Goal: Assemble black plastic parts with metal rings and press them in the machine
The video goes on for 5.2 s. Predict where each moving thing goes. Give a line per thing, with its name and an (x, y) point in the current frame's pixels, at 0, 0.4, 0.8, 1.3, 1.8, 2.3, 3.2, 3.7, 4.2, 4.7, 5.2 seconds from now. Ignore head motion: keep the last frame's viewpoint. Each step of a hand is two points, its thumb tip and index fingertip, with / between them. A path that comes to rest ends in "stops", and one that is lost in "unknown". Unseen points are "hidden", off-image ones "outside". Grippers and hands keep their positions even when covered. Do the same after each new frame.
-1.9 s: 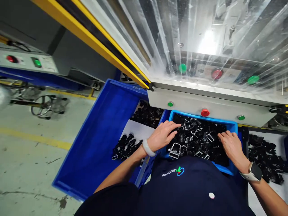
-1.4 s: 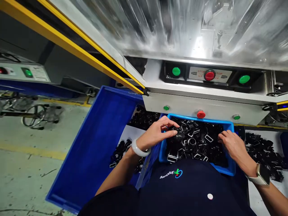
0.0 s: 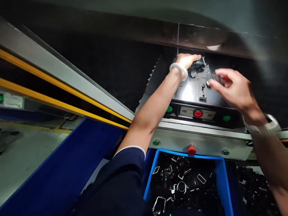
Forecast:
black plastic part with metal ring: hidden (202, 69) (202, 69) (202, 69) (202, 69) (202, 69) (202, 69) (209, 65) hidden hidden hidden
black plastic part with metal ring: hidden hidden hidden hidden hidden (203, 175) (196, 142) (193, 67) (206, 71) hidden hidden

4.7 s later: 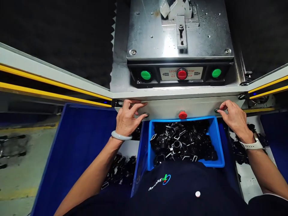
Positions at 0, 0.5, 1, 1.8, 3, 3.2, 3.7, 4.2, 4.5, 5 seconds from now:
black plastic part with metal ring: hidden hidden (168, 131) (184, 115) outside outside outside hidden hidden hidden
left hand: (146, 112)/(145, 104) (178, 132)/(174, 128) (175, 131)/(170, 126) (182, 113)/(184, 113) (161, 29)/(159, 17) (147, 102)/(148, 98) (149, 114)/(151, 107) (179, 129)/(184, 125) (173, 126)/(179, 126) (169, 134)/(165, 130)
right hand: (220, 108)/(221, 108) (207, 130)/(203, 132) (205, 137)/(205, 137) (186, 114)/(188, 114) (234, 124)/(233, 109) (221, 112)/(221, 111) (216, 112)/(217, 110) (205, 127)/(199, 126) (205, 126)/(203, 128) (194, 128)/(194, 127)

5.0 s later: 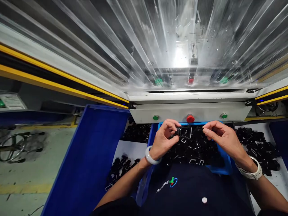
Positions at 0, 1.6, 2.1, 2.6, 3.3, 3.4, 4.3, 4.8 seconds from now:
black plastic part with metal ring: (176, 132) (190, 17) stops
black plastic part with metal ring: hidden hidden hidden hidden (192, 133) (189, 127) (193, 119) (187, 92)
left hand: (178, 136)/(175, 132) (175, 42)/(173, 35) (157, 115)/(157, 108) (184, 133)/(188, 135) (188, 135)/(193, 135) (185, 125)/(189, 126) (194, 118)/(195, 118) (194, 100)/(193, 90)

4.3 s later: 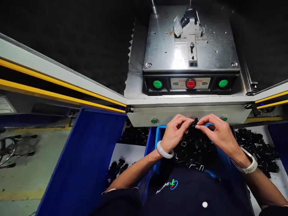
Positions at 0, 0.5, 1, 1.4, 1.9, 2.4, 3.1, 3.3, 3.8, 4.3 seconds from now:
black plastic part with metal ring: (189, 18) (189, 18) (194, 12) hidden hidden hidden hidden hidden hidden hidden
black plastic part with metal ring: (193, 125) (187, 96) (176, 25) (193, 17) hidden hidden hidden hidden hidden (187, 17)
black plastic part with metal ring: hidden hidden hidden hidden hidden hidden (194, 137) (189, 138) (179, 131) (189, 137)
left hand: (193, 123)/(195, 122) (193, 105)/(192, 94) (171, 16)/(170, 20) (191, 2)/(185, 1) (158, 122)/(156, 115) (195, 157)/(202, 154) (193, 140)/(200, 135) (192, 141)/(195, 130) (180, 130)/(177, 121) (197, 143)/(197, 127)
right hand: (197, 125)/(198, 126) (197, 98)/(195, 100) outside/(202, 4) unknown

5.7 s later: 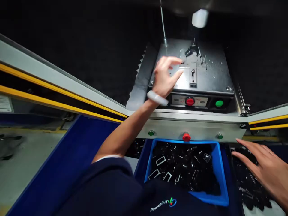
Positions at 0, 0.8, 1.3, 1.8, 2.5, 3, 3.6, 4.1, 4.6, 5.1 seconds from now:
black plastic part with metal ring: (193, 50) (193, 50) (193, 50) (193, 50) (193, 50) (194, 43) hidden hidden hidden hidden
black plastic part with metal ring: hidden hidden hidden (190, 150) (188, 135) (177, 53) (193, 51) hidden hidden hidden
left hand: (183, 72)/(181, 67) (177, 142)/(182, 136) (192, 156)/(192, 154) (186, 158)/(183, 144) (192, 138)/(194, 131) (177, 49)/(175, 50) (166, 97)/(169, 95) (152, 131)/(154, 124) (201, 158)/(202, 162) (186, 148)/(189, 146)

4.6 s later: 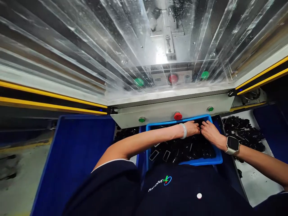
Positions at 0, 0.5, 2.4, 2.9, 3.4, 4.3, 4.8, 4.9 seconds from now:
black plastic part with metal ring: hidden (179, 126) (163, 3) (160, 10) stops
black plastic part with metal ring: hidden hidden hidden hidden hidden (167, 120) (172, 114) (169, 107)
left hand: (196, 132)/(196, 134) (175, 122)/(180, 122) (157, 7)/outside (144, 117)/(141, 111) (154, 132)/(156, 126) (161, 119)/(166, 118) (164, 112)/(170, 110) (169, 108)/(170, 104)
right hand: (204, 130)/(204, 134) (205, 130)/(202, 130) (231, 118)/(235, 98) (210, 108)/(214, 107) (198, 129)/(197, 128) (194, 124)/(195, 125) (177, 116)/(180, 119) (176, 110)/(179, 113)

